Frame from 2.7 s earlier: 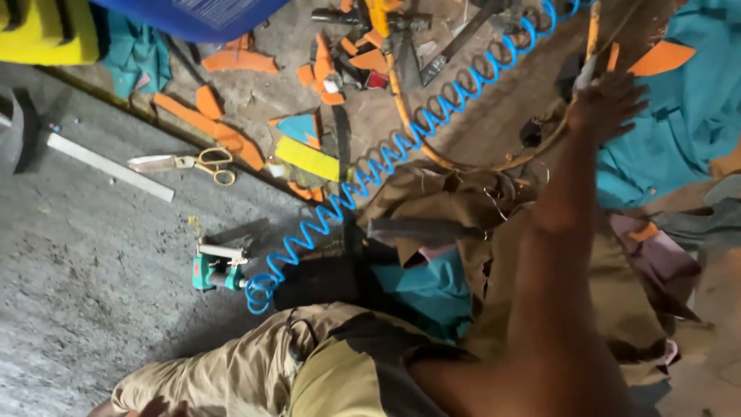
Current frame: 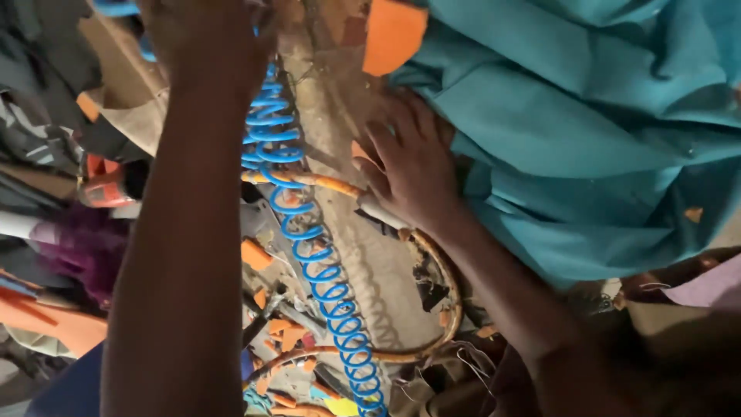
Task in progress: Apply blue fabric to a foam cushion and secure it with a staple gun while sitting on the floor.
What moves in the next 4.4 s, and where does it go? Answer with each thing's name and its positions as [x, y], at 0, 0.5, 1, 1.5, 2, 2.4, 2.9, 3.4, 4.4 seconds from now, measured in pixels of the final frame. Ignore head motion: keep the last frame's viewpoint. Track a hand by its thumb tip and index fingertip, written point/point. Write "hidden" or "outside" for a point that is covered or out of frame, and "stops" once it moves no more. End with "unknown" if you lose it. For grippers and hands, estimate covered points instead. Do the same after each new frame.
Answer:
white box of staples: hidden hidden hidden [341, 98] [350, 95] [351, 99] [347, 100] [349, 97] [321, 402]
right hand: [359, 163]/[370, 125] [359, 156]/[369, 122] [364, 149]/[375, 115] [435, 125]/[452, 78] [457, 122]/[469, 73] [444, 113]/[452, 75] [391, 228]/[396, 88] [384, 200]/[390, 85] [321, 266]/[300, 225]

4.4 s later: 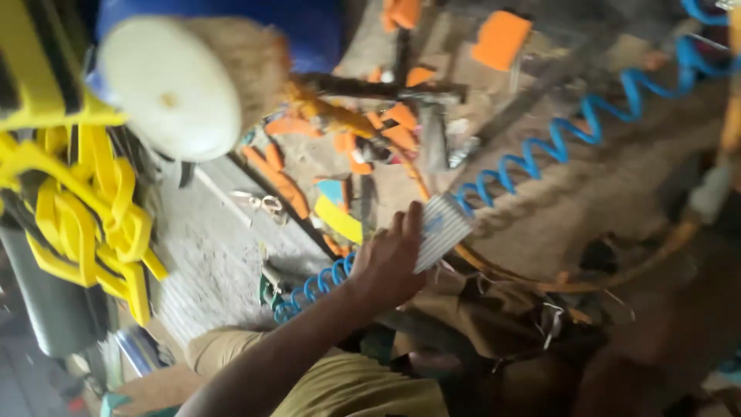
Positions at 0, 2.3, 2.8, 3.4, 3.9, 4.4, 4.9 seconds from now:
white box of staples: [440, 229] [305, 178] stops
teal pneumatic staple gun: [273, 290] [273, 290] [282, 281] [172, 333] [177, 411] [216, 379] [219, 369]
right hand: [667, 168]/[733, 119] [427, 239]/[444, 223] [295, 304]/[289, 286] [190, 366]/[176, 345] outside/[160, 416] [202, 378]/[182, 351] [308, 202]/[311, 198]

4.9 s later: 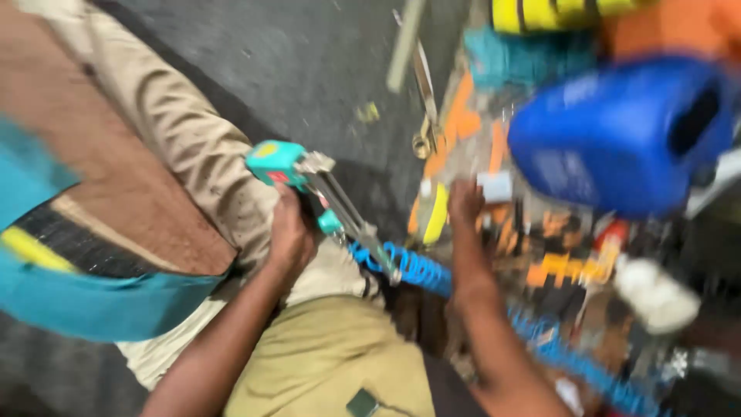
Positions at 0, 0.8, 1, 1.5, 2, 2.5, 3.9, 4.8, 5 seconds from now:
teal pneumatic staple gun: [303, 185] [307, 174] [310, 172] [322, 161] [333, 155] [339, 112] [246, 153] outside outside
wood-backed foam cushion with blue fabric: [93, 191] [93, 191] [93, 191] [93, 191] [93, 191] [93, 191] [12, 227] [56, 218] [49, 220]
left hand: [277, 184]/[311, 174] [269, 189]/[305, 174] [268, 189]/[303, 182] [277, 178]/[319, 185] [305, 171]/[322, 180] outside/[292, 394] outside outside outside
right hand: [455, 182]/[457, 183] [304, 198]/[323, 175] [303, 196]/[320, 168] [329, 239]/[329, 171] [324, 151]/[326, 137] [325, 143]/[338, 142] outside outside outside

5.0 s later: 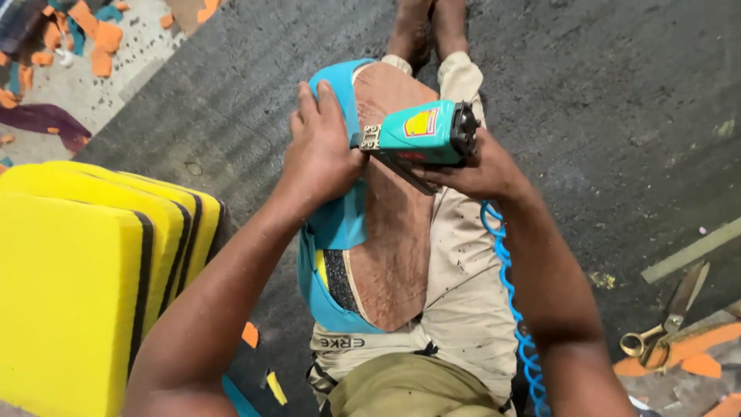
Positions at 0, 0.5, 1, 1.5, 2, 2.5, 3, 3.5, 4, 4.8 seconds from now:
teal pneumatic staple gun: [419, 137] [517, 186] outside stops
wood-backed foam cushion with blue fabric: [365, 195] [370, 197] [419, 215] [406, 215] [405, 214] [406, 217] [407, 214] [407, 214] [396, 205] [347, 190]
left hand: [359, 153]/[316, 82] [385, 148]/[329, 77] [369, 276]/[369, 198] [354, 330]/[356, 233] [363, 341]/[358, 239] [359, 337]/[360, 238] [350, 354]/[354, 232] [328, 358]/[350, 231] [314, 332]/[335, 223] [327, 278]/[278, 225]
right hand: [420, 178]/[416, 143] [508, 177]/[519, 154] [525, 252]/[535, 239] [387, 280]/[397, 278] [393, 243]/[411, 244] [384, 258]/[399, 252] [403, 294]/[410, 253] [425, 304]/[434, 301] [445, 259]/[429, 260] [376, 246]/[375, 266]

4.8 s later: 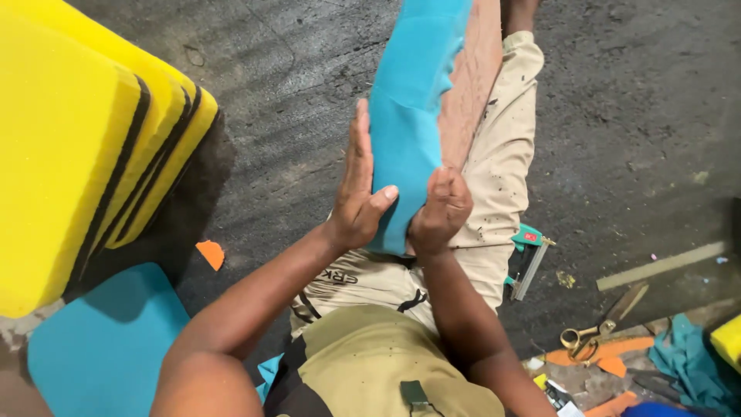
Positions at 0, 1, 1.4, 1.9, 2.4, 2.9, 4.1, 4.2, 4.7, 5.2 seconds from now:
teal pneumatic staple gun: [526, 256] [537, 243] [539, 241] [480, 211] [573, 208] [561, 243] [561, 243] [561, 243] [561, 243] [547, 225]
wood-backed foam cushion with blue fabric: [426, 110] [425, 130] [436, 119] [439, 123] [443, 118] [464, 124] [467, 121] [460, 120] stops
left hand: [392, 190]/[361, 117] [419, 188]/[368, 131] [430, 183]/[383, 125] [428, 186]/[386, 121] [441, 186]/[398, 121] [461, 159]/[428, 72] [451, 119]/[423, 38] [437, 91]/[419, 24] [455, 101]/[426, 29] [463, 99]/[433, 20]
right hand: [443, 174]/[430, 195] [519, 229]/[528, 228] [522, 242]/[538, 249] [477, 232]/[482, 210] [540, 228]/[555, 216] [471, 158]/[481, 136] [481, 92]/[473, 111] [482, 94]/[474, 115] [476, 119]/[471, 121] [522, 228]/[539, 231]

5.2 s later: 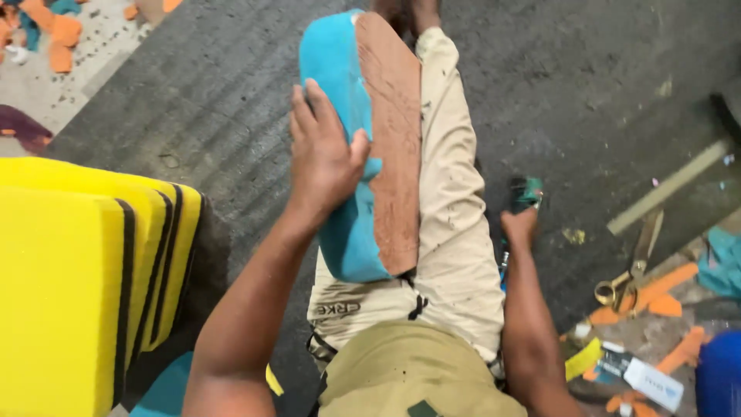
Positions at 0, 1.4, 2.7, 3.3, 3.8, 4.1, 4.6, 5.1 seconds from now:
teal pneumatic staple gun: [524, 199] [509, 221] [501, 183] [527, 186] hidden hidden hidden [541, 271]
wood-backed foam cushion with blue fabric: [361, 148] [371, 156] [371, 147] [371, 148] [501, 156] [510, 152] [488, 152] [402, 179]
left hand: [361, 133]/[306, 85] [341, 169]/[315, 118] [389, 175]/[332, 117] [384, 185]/[317, 120] [514, 213]/[502, 161] [455, 166]/[420, 131] [414, 71]/[389, 75] [309, 114]/[284, 121]
right hand: [504, 210]/[522, 206] [396, 181]/[398, 158] [484, 200]/[489, 178] [502, 208]/[510, 185] [628, 206]/[632, 164] [596, 210]/[626, 172] [543, 288]/[534, 286] [485, 329]/[476, 296]

